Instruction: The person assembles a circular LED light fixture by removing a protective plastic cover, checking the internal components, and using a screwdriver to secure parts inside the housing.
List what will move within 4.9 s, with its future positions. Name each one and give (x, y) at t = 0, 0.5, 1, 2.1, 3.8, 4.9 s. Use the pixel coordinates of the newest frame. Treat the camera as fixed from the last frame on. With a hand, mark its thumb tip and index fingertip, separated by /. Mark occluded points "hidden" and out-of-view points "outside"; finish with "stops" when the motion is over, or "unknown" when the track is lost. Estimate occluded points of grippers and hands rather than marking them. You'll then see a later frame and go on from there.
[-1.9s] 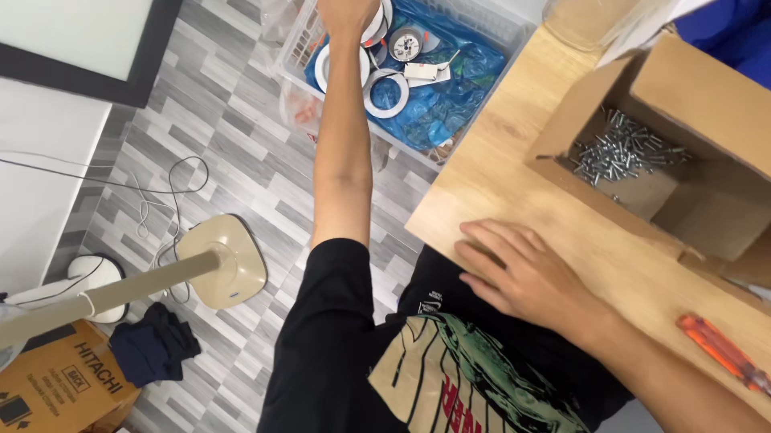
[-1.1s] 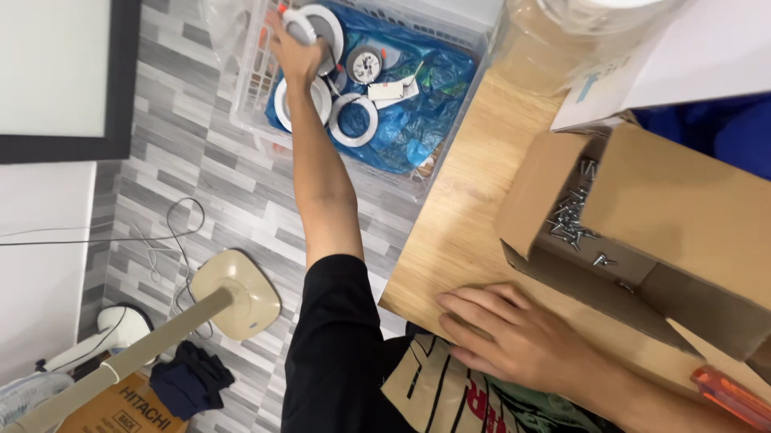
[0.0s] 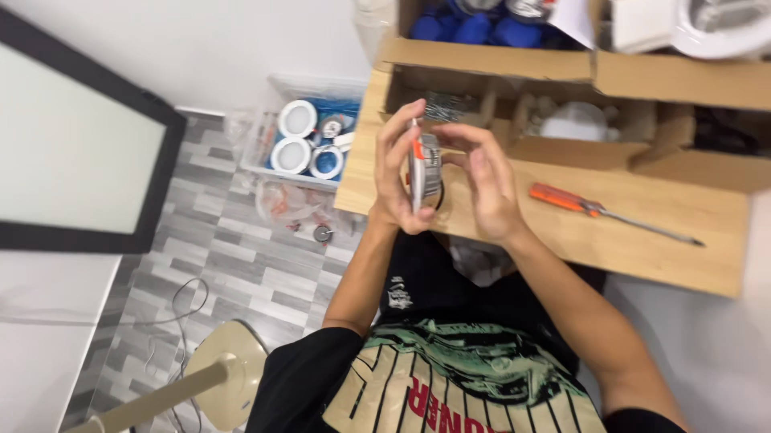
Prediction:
grey LED housing with orange clips: (429, 168) (536, 193) (547, 186) (540, 229) (518, 228) (518, 228)
white plastic trim ring: (416, 166) (522, 190) (503, 176) (433, 181) stops
frosted white diffuser disc: hidden hidden (506, 176) (434, 180) stops
orange-handled screwdriver: (599, 210) (599, 210) (599, 210) (599, 210) hidden (641, 230)
left hand: (437, 232)/(419, 136) (530, 249)/(548, 161) (482, 187)/(511, 132) (455, 230)/(429, 173) (543, 259)/(512, 205) (542, 259)/(512, 205)
right hand: (481, 154)/(448, 135) (566, 197)/(538, 164) (562, 190)/(549, 165) (583, 211)/(545, 201) unknown

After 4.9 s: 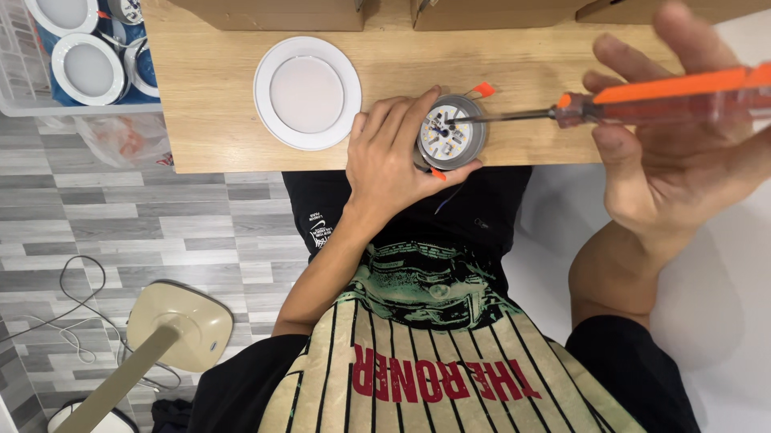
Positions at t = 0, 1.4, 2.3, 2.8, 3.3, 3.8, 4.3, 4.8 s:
orange-handled screwdriver: (614, 106) (617, 100) (592, 133) (587, 123) (581, 129) (579, 114) (580, 122) (563, 170)
right hand: (610, 120)/outside (633, 123)/(684, 64) (573, 161)/(599, 104) (553, 168)/(565, 98) (560, 164)/(576, 106) (573, 139)/(610, 87) (564, 154)/(580, 100) (556, 202)/(528, 135)

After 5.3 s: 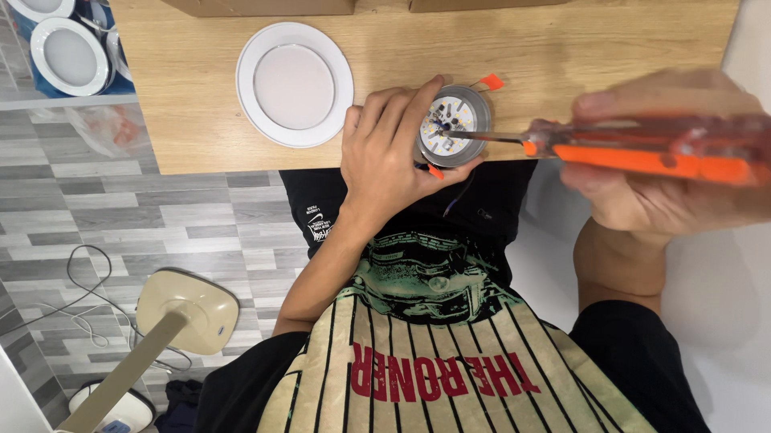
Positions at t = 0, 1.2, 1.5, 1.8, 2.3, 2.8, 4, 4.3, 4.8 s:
grey LED housing with orange clips: (453, 126) (451, 126) (452, 126) (451, 126) (452, 125) (452, 128) (459, 190) (462, 193) (461, 198)
orange-handled screwdriver: (602, 147) (622, 144) (640, 150) (630, 150) (650, 150) (581, 177) (533, 160) stops
left hand: (489, 157)/(441, 88) (488, 159)/(441, 89) (490, 161)/(440, 90) (491, 161)/(440, 91) (478, 158)/(442, 90) (478, 175)/(444, 94) (432, 228)/(439, 162) (431, 232)/(444, 167) (432, 235)/(446, 173)
right hand: (579, 166)/(627, 114) (760, 164)/outside outside/(723, 134) outside/(724, 124) outside/(715, 148) (624, 142)/(624, 109) (523, 156)/(501, 158) (529, 154)/(501, 159) (520, 158)/(497, 159)

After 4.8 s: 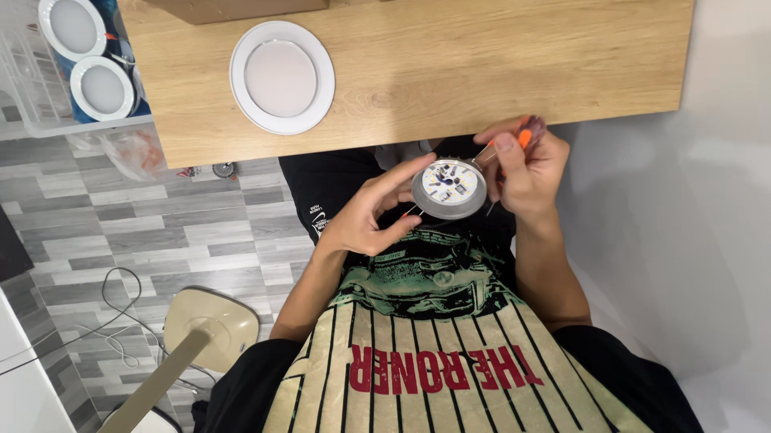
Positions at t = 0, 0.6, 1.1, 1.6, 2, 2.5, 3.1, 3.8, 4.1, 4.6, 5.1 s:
grey LED housing with orange clips: (449, 188) (440, 198) (438, 196) (424, 202) (413, 206) (411, 203) (415, 209) (431, 218) (439, 215) hidden hidden
orange-handled screwdriver: (520, 142) (509, 210) (521, 225) (503, 243) (475, 248) (470, 254) (470, 254) (499, 201) (513, 194) (547, 116) (556, 37)
left hand: (423, 225)/(431, 163) (424, 201)/(436, 198) (417, 207)/(439, 231) (427, 215)/(415, 141) (399, 169)/(392, 164) (412, 202)/(412, 148) (410, 199)/(444, 175) (468, 231)/(478, 207) (483, 251)/(482, 191) unknown
right hand: (502, 144)/(483, 149) (468, 248)/(469, 183) (463, 233)/(474, 211) (453, 240)/(458, 233) (435, 239)/(436, 236) (430, 235)/(435, 238) (433, 237)/(439, 240) (464, 238)/(466, 213) (485, 226)/(483, 200) (522, 108)/(505, 92) (443, 36)/(459, 2)

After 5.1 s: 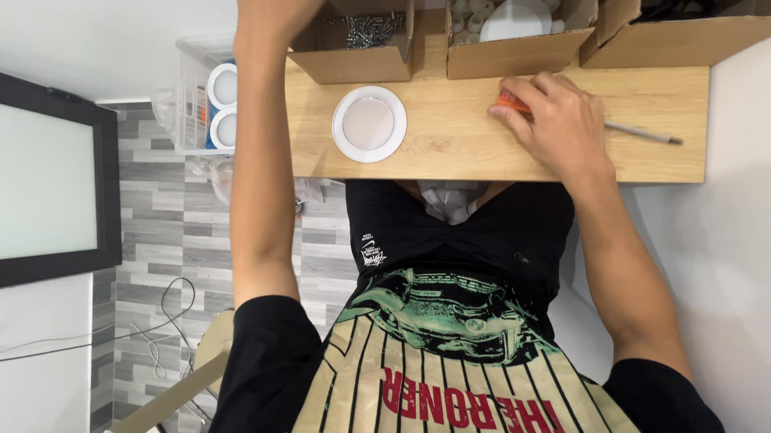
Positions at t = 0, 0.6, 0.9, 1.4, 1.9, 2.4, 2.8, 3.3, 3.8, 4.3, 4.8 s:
white plastic trim ring: (369, 124) (369, 119) (397, 132) (437, 171) (462, 177) (469, 174) (476, 170) (478, 153) (520, 61) outside outside
frosted white diffuser disc: (367, 124) (369, 120) (395, 134) (427, 174) (429, 114) (454, 23) (481, 9) (516, 8) stops
orange-handled screwdriver: (584, 121) (570, 98) (560, 104) stops
right hand: (494, 116)/(509, 94) (490, 110)/(506, 86) (489, 141)/(483, 113) (471, 163)/(435, 156) (500, 167)/(456, 179) (503, 164)/(465, 178) (512, 159)/(473, 173) (517, 142)/(473, 158) (549, 82)/(545, 40) outside outside

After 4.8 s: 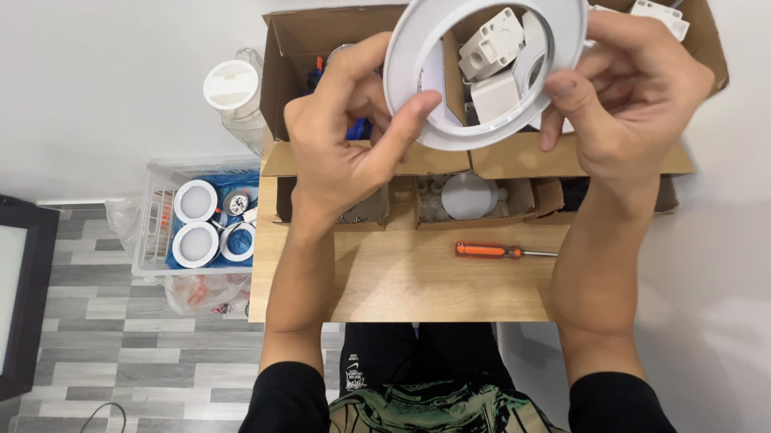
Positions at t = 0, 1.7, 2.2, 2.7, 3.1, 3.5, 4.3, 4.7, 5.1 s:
white plastic trim ring: (485, 65) (569, 84) hidden hidden hidden hidden hidden (591, 120) (591, 120)
white downlight with dark grey back: (195, 244) (195, 244) (195, 244) (195, 244) (190, 243) (185, 240) (49, 293) (307, 216) (465, 215)
left hand: (433, 100)/(406, 59) (420, 144)/(415, 142) unknown
right hand: (560, 76)/(569, 39) (614, 50)/(640, 61) (398, 219)/(426, 227) (332, 350)/(308, 332) (312, 339)/(303, 332) (321, 339)/(307, 336) (312, 348)/(292, 332) (337, 354)/(357, 189) (498, 289)/(462, 136)

